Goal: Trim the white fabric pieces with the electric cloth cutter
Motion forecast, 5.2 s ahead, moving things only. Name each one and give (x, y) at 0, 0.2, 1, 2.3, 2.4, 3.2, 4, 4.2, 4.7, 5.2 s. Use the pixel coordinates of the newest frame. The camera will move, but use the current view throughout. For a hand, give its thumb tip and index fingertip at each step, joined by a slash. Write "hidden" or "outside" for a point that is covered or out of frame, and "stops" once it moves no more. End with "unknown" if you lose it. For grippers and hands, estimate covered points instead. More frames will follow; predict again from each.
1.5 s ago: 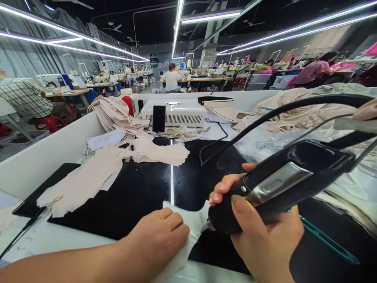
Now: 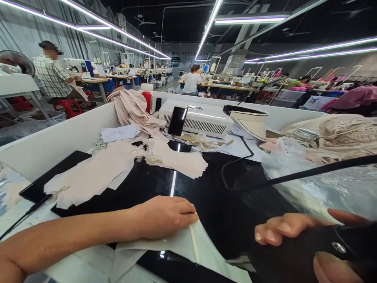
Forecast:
black electric cloth cutter: hidden hidden (285, 178) (370, 230) (372, 229) (341, 223) outside outside outside hidden
white fabric piece: (180, 248) (181, 246) (176, 244) (174, 247) (175, 246) (177, 245) (173, 218) (168, 216) (166, 216) (165, 222)
left hand: (186, 217)/(193, 218) (186, 219)/(194, 218) (183, 217)/(191, 219) (179, 220)/(197, 229) (177, 222)/(196, 232) (187, 236)/(196, 239) (179, 231)/(198, 240) (186, 240)/(199, 247) (189, 244)/(198, 251) (192, 257)/(203, 263)

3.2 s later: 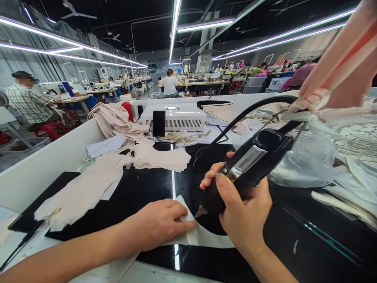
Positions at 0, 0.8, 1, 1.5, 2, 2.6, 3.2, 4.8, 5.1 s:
black electric cloth cutter: (246, 169) (273, 178) (277, 182) (279, 181) (270, 181) (261, 177) (265, 172) (239, 164) (239, 164)
white fabric piece: (176, 234) (168, 212) (164, 211) (163, 212) (162, 218) (163, 219) (163, 215) (139, 235) (140, 236)
left hand: (182, 224)/(191, 224) (175, 222)/(193, 225) (183, 228)/(195, 231) (187, 231)/(195, 236) (191, 242)/(201, 244) (194, 242)/(202, 242) (193, 234)/(197, 235) (177, 211)/(181, 213) (177, 217)/(170, 216)
right hand: (209, 166)/(224, 165) (232, 177)/(243, 167) (235, 183)/(251, 171) (238, 181)/(256, 170) (227, 178)/(248, 167) (223, 172)/(244, 162) (224, 168)/(243, 162) unknown

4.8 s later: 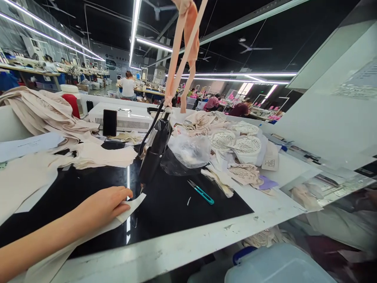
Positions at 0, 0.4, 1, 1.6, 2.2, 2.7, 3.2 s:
white fabric piece: (80, 239) (80, 238) (99, 224) (97, 203) (117, 155) stops
left hand: (124, 203)/(129, 204) (124, 207)/(117, 209) (126, 183)/(127, 178) (90, 163)/(90, 158) (98, 138)/(100, 136) (101, 140)/(98, 140) (96, 141)/(91, 141)

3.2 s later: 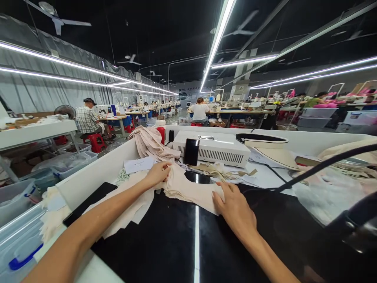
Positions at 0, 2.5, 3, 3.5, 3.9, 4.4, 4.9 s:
white fabric piece: hidden (191, 263) outside (186, 278) (179, 264) (180, 263) (169, 259)
left hand: (175, 169)/(170, 168) (214, 242)/(190, 237) outside (172, 245)/(171, 251) outside outside outside

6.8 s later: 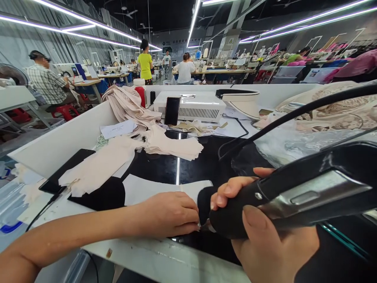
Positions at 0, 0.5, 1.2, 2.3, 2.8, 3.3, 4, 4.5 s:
black electric cloth cutter: hidden (282, 192) (258, 196) (259, 192) (256, 190) (257, 191) (286, 191) (366, 179)
white fabric piece: (164, 195) (165, 194) (165, 193) (164, 192) (165, 193) (165, 192) (164, 194) (154, 204)
left hand: (202, 230)/(195, 227) (196, 220)/(196, 228) (189, 223)/(198, 229) (190, 224)/(199, 227) (190, 224)/(199, 228) (190, 223)/(199, 228) (181, 217)/(191, 227) (185, 222)/(198, 229)
right hand: (240, 193)/(252, 175) (239, 192)/(252, 174) (239, 194)/(257, 173) (238, 185)/(260, 168) (232, 183)/(254, 169) (230, 184)/(253, 169) (240, 184)/(258, 174) (267, 168)/(290, 162)

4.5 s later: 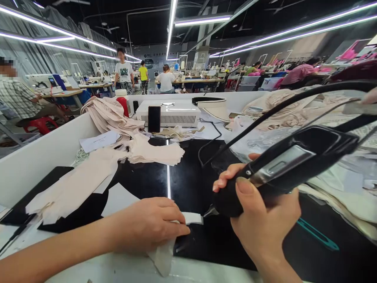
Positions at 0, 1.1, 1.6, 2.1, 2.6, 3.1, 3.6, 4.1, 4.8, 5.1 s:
black electric cloth cutter: (282, 171) (272, 171) (266, 169) (272, 175) (270, 172) (269, 172) (262, 168) (249, 166) (261, 170) (256, 175)
left hand: (173, 230)/(186, 235) (192, 231)/(190, 220) (195, 229)/(191, 219) (192, 228)/(191, 219) (190, 229)/(190, 221) (181, 227)/(181, 221) (186, 225)/(181, 222) (187, 227)/(181, 223) (186, 224)/(181, 222) (185, 224)/(181, 223)
right hand: (229, 167)/(248, 160) (226, 167)/(241, 159) (224, 167)/(239, 160) (225, 173)/(240, 164) (224, 170)/(238, 161) (223, 170)/(240, 162) (220, 164)/(239, 154) (208, 164)/(228, 155) (218, 166)/(237, 157) (214, 174)/(231, 162)

